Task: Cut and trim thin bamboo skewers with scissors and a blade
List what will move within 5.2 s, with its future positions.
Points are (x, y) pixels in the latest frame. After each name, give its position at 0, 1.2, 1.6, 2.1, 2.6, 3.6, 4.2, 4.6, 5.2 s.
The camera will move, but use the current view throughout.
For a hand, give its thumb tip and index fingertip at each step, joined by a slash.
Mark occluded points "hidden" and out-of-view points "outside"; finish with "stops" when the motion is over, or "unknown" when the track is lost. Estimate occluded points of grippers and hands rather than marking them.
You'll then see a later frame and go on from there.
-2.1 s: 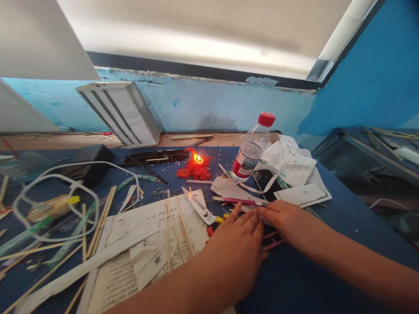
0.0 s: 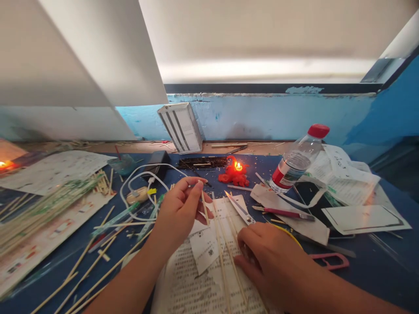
short bamboo skewer piece: (204, 207) (204, 220) (204, 220) (205, 221) (205, 222) (208, 219) stops
long bamboo skewer: hidden (248, 237) (248, 238) (253, 242) (254, 245) (259, 262) (260, 264) (256, 262) (256, 264)
left hand: (207, 182)/(205, 183) (221, 200)/(229, 196) (221, 199)/(228, 197) (224, 201)/(230, 203) (225, 202)/(229, 205) (226, 207)/(228, 213) stops
right hand: (241, 256)/(246, 258) (250, 240)/(242, 231) (249, 241)/(242, 234) (249, 241)/(242, 235) (247, 246)/(242, 246) (244, 253)/(239, 247) (244, 252)/(239, 248) (243, 254)/(238, 251) (245, 257)/(240, 254)

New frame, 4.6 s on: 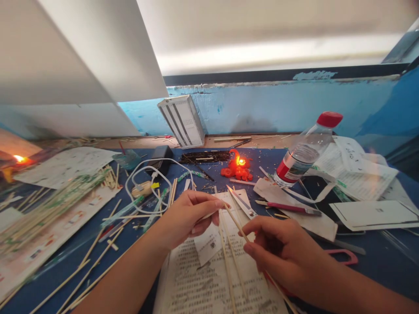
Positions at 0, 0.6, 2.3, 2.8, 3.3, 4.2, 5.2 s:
short bamboo skewer piece: (209, 215) (209, 216) (188, 255) (188, 255) (188, 255) (252, 208) (264, 210)
long bamboo skewer: (258, 257) (258, 259) (246, 263) stops
left hand: (229, 203)/(231, 209) (228, 204)/(231, 211) (120, 256)/(125, 254) unknown
right hand: (244, 249)/(239, 246) (246, 251)/(241, 248) (246, 261)/(231, 245) (246, 267)/(252, 279) (247, 271)/(254, 280) (260, 205)/(259, 212) (265, 203)/(265, 212)

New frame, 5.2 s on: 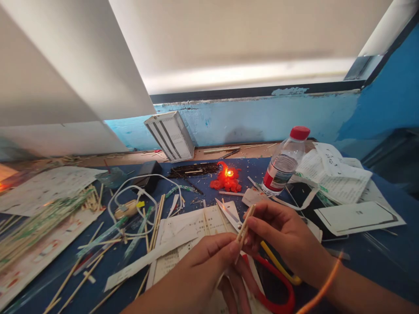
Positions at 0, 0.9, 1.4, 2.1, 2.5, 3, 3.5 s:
short bamboo skewer piece: (245, 224) (246, 234) (239, 246) (236, 266) (235, 270) (234, 274) hidden
scorched bamboo skewer piece: hidden hidden hidden hidden hidden (108, 245) (76, 244)
long white paper strip: (152, 256) (152, 256) (152, 256) (152, 256) (131, 274) (100, 281) outside
left hand: (245, 238)/(261, 261) (169, 275)/(175, 246) unknown
right hand: (246, 217)/(247, 227) (246, 219)/(248, 225) (239, 233)/(243, 240) (231, 258)/(235, 264) (233, 266)/(236, 270) (231, 274)/(229, 268) (232, 299)/(215, 271)

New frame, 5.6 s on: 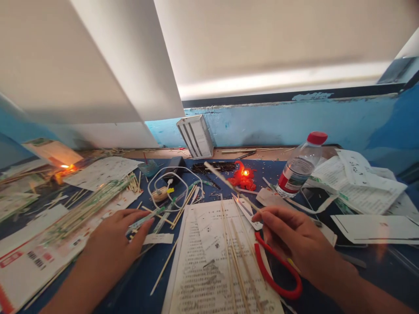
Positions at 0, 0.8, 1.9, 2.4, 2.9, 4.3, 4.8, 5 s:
scorched bamboo skewer piece: (233, 188) (224, 189) (228, 198) (222, 200) (244, 204) (243, 207) stops
left hand: (156, 225)/(155, 217) (226, 194)/(231, 210) (229, 205)/(237, 225) (220, 201)/(239, 214) (239, 212)/(248, 236) (243, 230)/(250, 243) (242, 220)/(250, 234) (243, 223)/(250, 239)
right hand: (261, 214)/(253, 222) (280, 214)/(277, 219) (295, 231)/(299, 239) unknown

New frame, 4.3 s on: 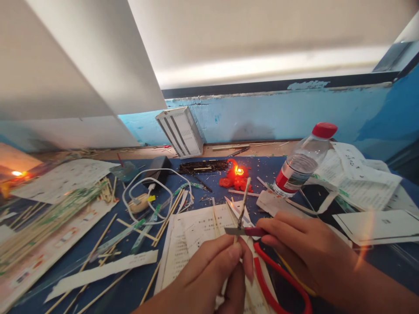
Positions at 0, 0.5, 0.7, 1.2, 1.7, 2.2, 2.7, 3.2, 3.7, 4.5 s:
pink craft knife: (254, 232) (251, 230) (251, 235) (252, 230) (252, 226) (252, 222) (251, 234) (251, 228) (251, 223) (250, 243)
scorched bamboo skewer piece: (240, 220) (239, 218) (240, 222) (239, 218) (238, 216) (236, 215) (235, 213) (236, 214) (234, 213) (236, 218)
left hand: (242, 252)/(252, 269) (240, 237)/(250, 254) (242, 241)/(251, 260) (248, 239)/(253, 258) (237, 233)/(246, 259) (237, 235)/(244, 257) (240, 231)/(246, 250) (245, 237)/(252, 252) (243, 244)/(246, 258) (241, 233)/(249, 251)
right hand: (267, 240)/(256, 237) (263, 239)/(255, 241) (261, 242)/(254, 245) (264, 237)/(254, 228) (263, 233)/(254, 226) (265, 230)/(254, 222) (262, 240)/(251, 234) (261, 237)/(251, 229) (261, 232)/(252, 226) (258, 247)/(256, 253)

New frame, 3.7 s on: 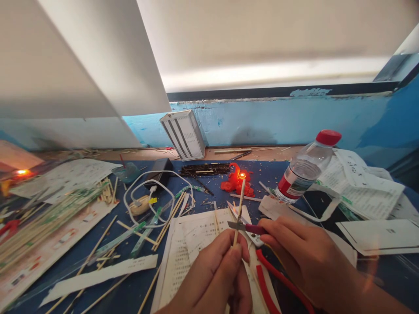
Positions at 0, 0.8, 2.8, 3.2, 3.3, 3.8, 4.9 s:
pink craft knife: (255, 229) (254, 250) (257, 240) (256, 244) (258, 241) (257, 249) (262, 234)
scorched bamboo skewer piece: (239, 219) (240, 224) (244, 224) (242, 226) (233, 216) (210, 211) (230, 210)
left hand: (249, 251)/(251, 266) (246, 240)/(254, 259) (251, 243)/(252, 269) (244, 241)/(247, 259) (238, 236)/(242, 247) (237, 220)/(233, 235) (235, 221)/(242, 230)
right hand: (266, 239)/(256, 232) (262, 254)/(260, 261) (266, 247)/(252, 242) (266, 251)/(252, 243) (267, 250)/(253, 242) (265, 254)/(253, 246) (270, 241)/(256, 233)

